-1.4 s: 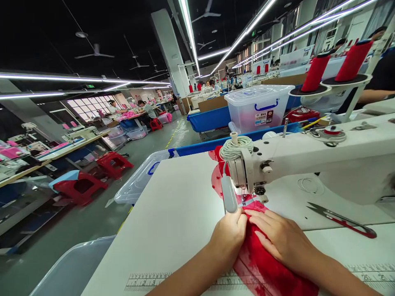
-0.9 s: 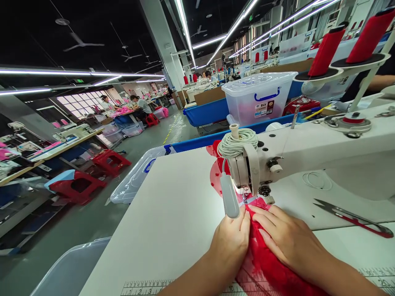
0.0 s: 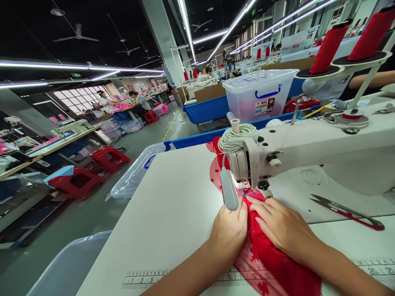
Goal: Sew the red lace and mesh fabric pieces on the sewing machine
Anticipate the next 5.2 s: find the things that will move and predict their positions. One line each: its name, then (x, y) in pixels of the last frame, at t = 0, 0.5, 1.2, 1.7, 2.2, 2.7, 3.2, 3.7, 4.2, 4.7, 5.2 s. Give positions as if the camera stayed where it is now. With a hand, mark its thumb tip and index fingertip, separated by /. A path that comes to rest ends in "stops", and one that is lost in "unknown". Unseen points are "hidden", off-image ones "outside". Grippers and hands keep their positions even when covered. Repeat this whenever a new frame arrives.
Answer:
red lace and mesh fabric: (264, 247) (264, 247) (265, 245) (263, 241) (265, 241) (267, 238) (266, 239) (267, 235) (267, 234) (267, 234) (266, 229)
left hand: (238, 210)/(246, 207) (237, 210)/(244, 209) (260, 238)/(253, 221) (268, 249)/(254, 218) (270, 249)/(252, 215) (273, 253)/(253, 227) (277, 267)/(254, 216) (273, 251)/(251, 207) (265, 236)/(250, 223) (282, 265)/(254, 216) (275, 249)/(251, 207)
right hand: (261, 215)/(247, 207) (261, 214)/(248, 206) (269, 222)/(252, 216) (271, 222)/(256, 220) (269, 215)/(255, 215) (275, 217)/(255, 217) (273, 216)/(256, 217) (266, 212)/(254, 210) (265, 216)/(257, 219) (269, 214)/(258, 219) (264, 209)/(256, 215)

